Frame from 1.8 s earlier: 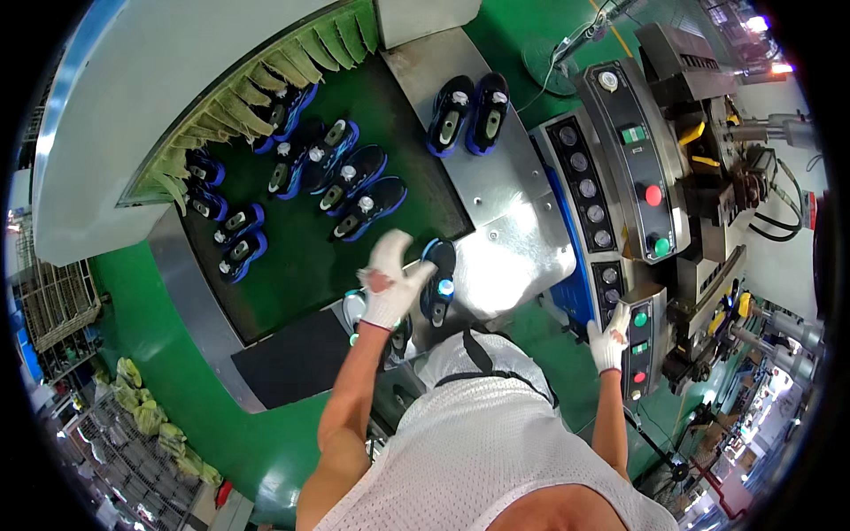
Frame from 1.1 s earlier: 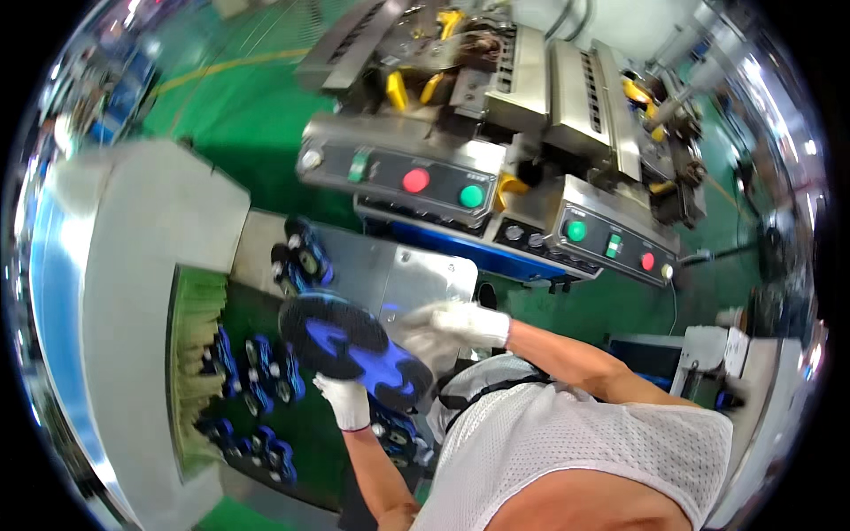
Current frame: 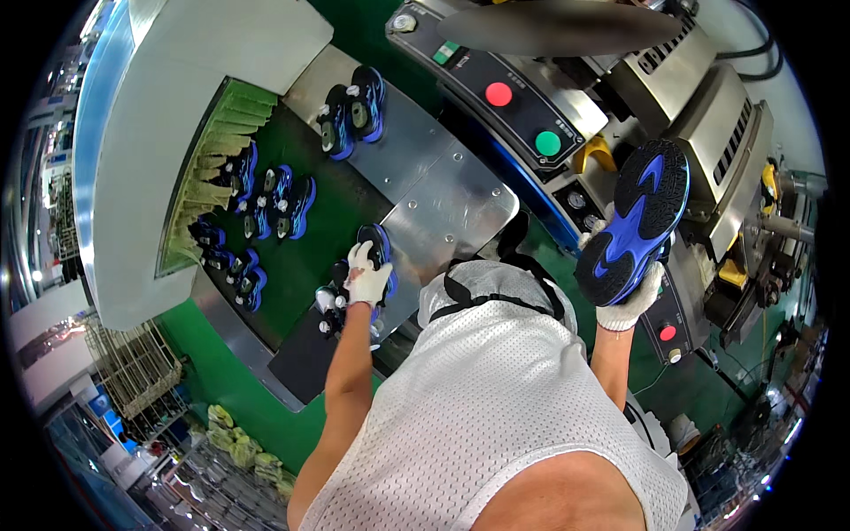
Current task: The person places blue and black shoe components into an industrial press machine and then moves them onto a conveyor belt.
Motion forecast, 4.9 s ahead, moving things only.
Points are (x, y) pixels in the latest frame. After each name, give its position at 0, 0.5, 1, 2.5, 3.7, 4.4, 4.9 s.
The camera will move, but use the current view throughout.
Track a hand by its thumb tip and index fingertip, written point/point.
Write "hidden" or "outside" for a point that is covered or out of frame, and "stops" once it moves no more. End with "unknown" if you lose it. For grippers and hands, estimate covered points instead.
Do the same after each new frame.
black and blue sneaker: (634, 222) (605, 194) (630, 190) (578, 18) hidden hidden hidden
black and blue sneaker: hidden hidden outside (388, 251) (370, 277) stops
small black and blue sneaker: (250, 288) (250, 288) (250, 288) (250, 288) (258, 287) (348, 227) (643, 341)
left hand: (384, 262)/(369, 243) (373, 268)/(355, 251) (567, 31)/(573, 15) (397, 260)/(372, 256) (253, 290)/(247, 300) (366, 251)/(362, 239) (618, 262)/(649, 238)
right hand: (660, 270)/(630, 207) (629, 242)/(587, 191) (660, 230)/(634, 182) (599, 14)/(602, 17) (533, 204)/(559, 160) (376, 262)/(380, 224) (624, 359)/(627, 327)

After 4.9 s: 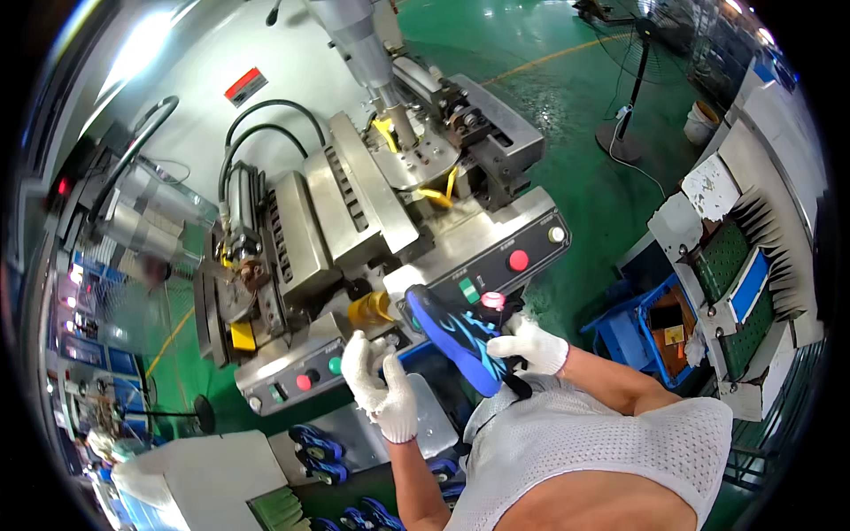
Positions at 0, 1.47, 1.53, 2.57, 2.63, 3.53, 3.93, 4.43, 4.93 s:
black and blue sneaker: (425, 499) (425, 499) (425, 499) (425, 499) (425, 499) (425, 499) (425, 499) (415, 478) (404, 453)
small black and blue sneaker: (458, 339) (465, 254) (468, 253) (554, 236) (546, 237) (409, 165) (378, 191) hidden hidden
small black and blue sneaker: hidden (407, 154) (407, 154) (412, 177) (400, 178) (409, 448) (414, 456) (419, 446) (418, 434)
left hand: (390, 359)/(365, 339) (431, 335)/(416, 316) (425, 328)/(412, 309) (408, 169)/(391, 169) (396, 167)/(387, 170) (412, 453)/(395, 466) (425, 447)/(417, 465) (446, 459)/(428, 477) (429, 458)/(408, 463)
right hand: (488, 346)/(473, 331) (489, 280)/(481, 279) (490, 280)/(482, 279) (560, 273)/(557, 264) (554, 271)/(550, 261) (403, 174)/(418, 170) (391, 227)/(390, 190) (441, 427)/(413, 401) (421, 437)/(434, 415)

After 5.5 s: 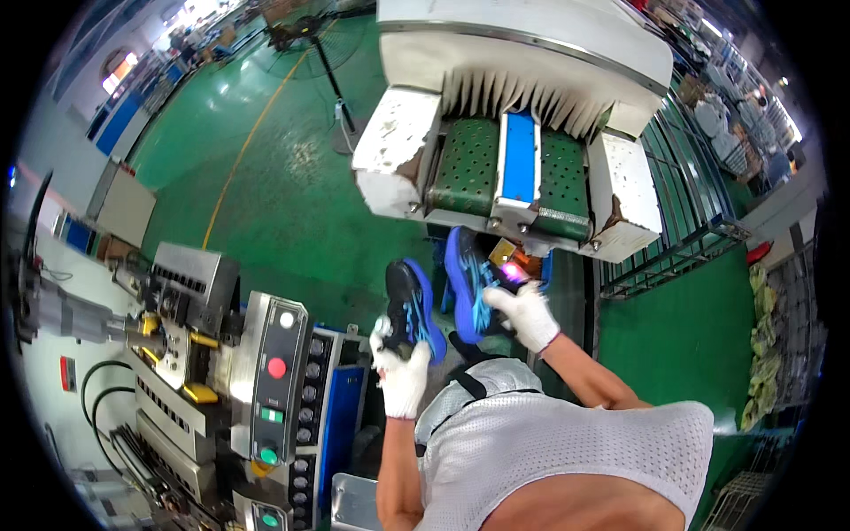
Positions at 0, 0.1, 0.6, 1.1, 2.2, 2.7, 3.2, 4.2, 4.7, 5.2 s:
black and blue sneaker: hidden hidden hidden hidden (180, 479) (180, 479) (188, 473) (431, 506) (415, 514) (418, 507)
black and blue sneaker: (414, 311) (434, 238) (463, 120) (562, 157) hidden hidden hidden hidden hidden hidden
small black and blue sneaker: (473, 283) (522, 228) (550, 136) (473, 137) hidden hidden hidden hidden hidden hidden
black and blue sneaker: outside outside outside outside outside (252, 469) (252, 444) (189, 454) (174, 472) (188, 504)
left hand: (424, 345)/(385, 320) (434, 278)/(401, 249) (473, 158)/(452, 144) outside outside (197, 501)/(186, 503) (177, 469)/(169, 476) (435, 502)/(445, 516) (410, 505)/(427, 520) outside
right hand: (487, 295)/(497, 294) (531, 240)/(539, 243) (547, 131)/(573, 114) (376, 344)/(366, 330) outside (247, 472)/(241, 465) (250, 457)/(245, 442) (181, 453)/(180, 442) (178, 482)/(171, 471) (283, 479)/(254, 473)

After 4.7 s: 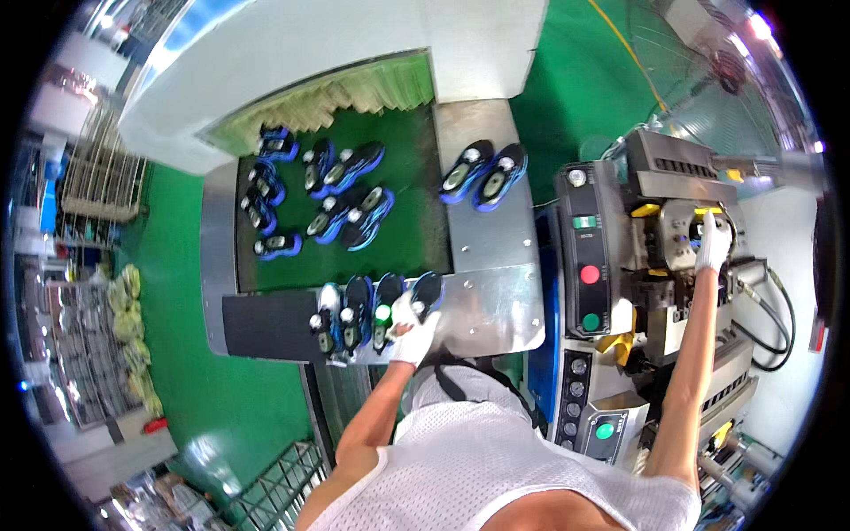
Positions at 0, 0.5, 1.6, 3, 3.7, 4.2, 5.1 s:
small black and blue sneaker: hidden hidden hidden (680, 429) (692, 420) (548, 369) (457, 313)
small black and blue sneaker: (278, 246) (278, 247) (577, 441) (592, 526) (604, 515) (686, 415) hidden
left hand: (435, 315)/(407, 293) (275, 247)/(252, 245) (593, 435)/(648, 431) (681, 423)/(694, 405) (696, 416)/(700, 399) (531, 365)/(543, 335) (440, 334)/(430, 304)
right hand: (704, 214)/(709, 215) (587, 313)/(621, 303) (556, 432)/(573, 420) outside/(583, 513) (588, 517)/(581, 511) (687, 409)/(682, 418) (567, 399)/(604, 386)

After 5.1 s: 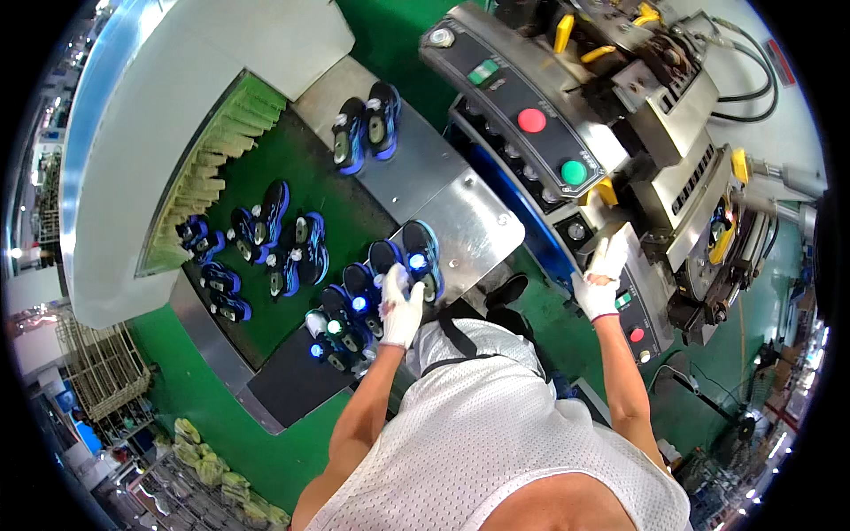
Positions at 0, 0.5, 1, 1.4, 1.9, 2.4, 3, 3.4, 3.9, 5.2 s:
black and blue sneaker: (386, 265) (391, 266) (516, 296) (596, 492) (622, 515) outside hidden hidden hidden hidden
small black and blue sneaker: (422, 259) (418, 242) (553, 338) (562, 525) outside (607, 521) hidden hidden hidden hidden
black and blue sneaker: hidden hidden hidden hidden hidden hidden hidden hidden (655, 28) (629, 19)
black and blue sneaker: (283, 267) (283, 267) hidden hidden hidden hidden (289, 270) (416, 183) (610, 242) (653, 199)
left hand: (420, 286)/(395, 267) (401, 282)/(378, 265) (513, 314)/(525, 283) (584, 476)/(609, 468) (594, 505)/(612, 496) (355, 201)/(343, 196) (312, 243)/(307, 240) (451, 235)/(459, 221) (543, 132)/(551, 93) (614, 17)/outside
right hand: (580, 271)/(606, 238) (410, 266)/(431, 243) (540, 339)/(553, 339) (544, 510)/(542, 517) outside (569, 363)/(586, 348) (487, 296)/(499, 268) (432, 241)/(442, 200) (615, 269)/(595, 256) (659, 223)/(653, 205)

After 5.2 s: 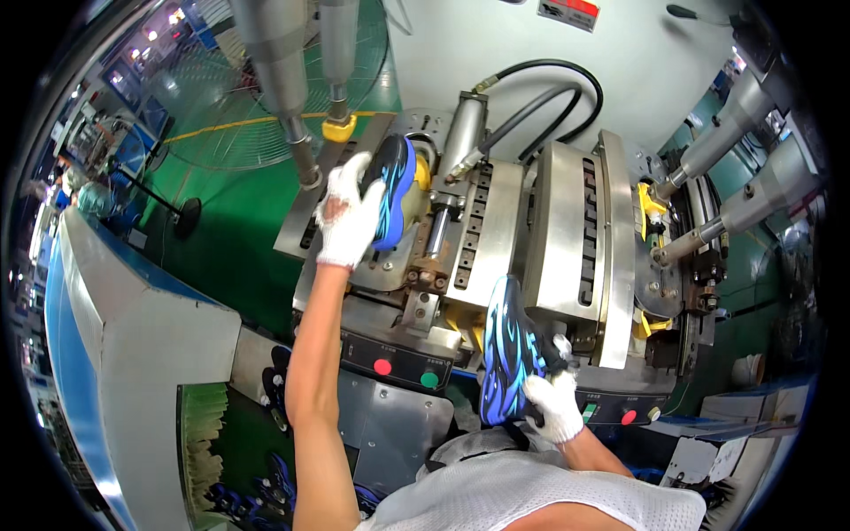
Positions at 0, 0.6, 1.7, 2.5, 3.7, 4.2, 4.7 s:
black and blue sneaker: (388, 192) (362, 459) (372, 489) hidden hidden hidden hidden
small black and blue sneaker: hidden hidden hidden hidden (641, 261) (600, 251) (602, 320)
black and blue sneaker: (515, 352) (442, 186) (422, 168) (422, 168) hidden hidden hidden
black and blue sneaker: (308, 501) (308, 501) (308, 501) (346, 490) (644, 407) (631, 426) (659, 320)
left hand: (383, 187)/(369, 161) (362, 466)/(342, 456) (324, 506)/(301, 507) (291, 511)/(301, 474) (634, 279)/(617, 246) (604, 245)/(591, 224) (577, 335)/(573, 302)
right hand: (526, 380)/(522, 351) (431, 174)/(434, 173) (452, 367)/(444, 325) (371, 489)/(360, 478) (651, 435)/(644, 423) (645, 450)/(645, 429) (658, 341)/(652, 338)

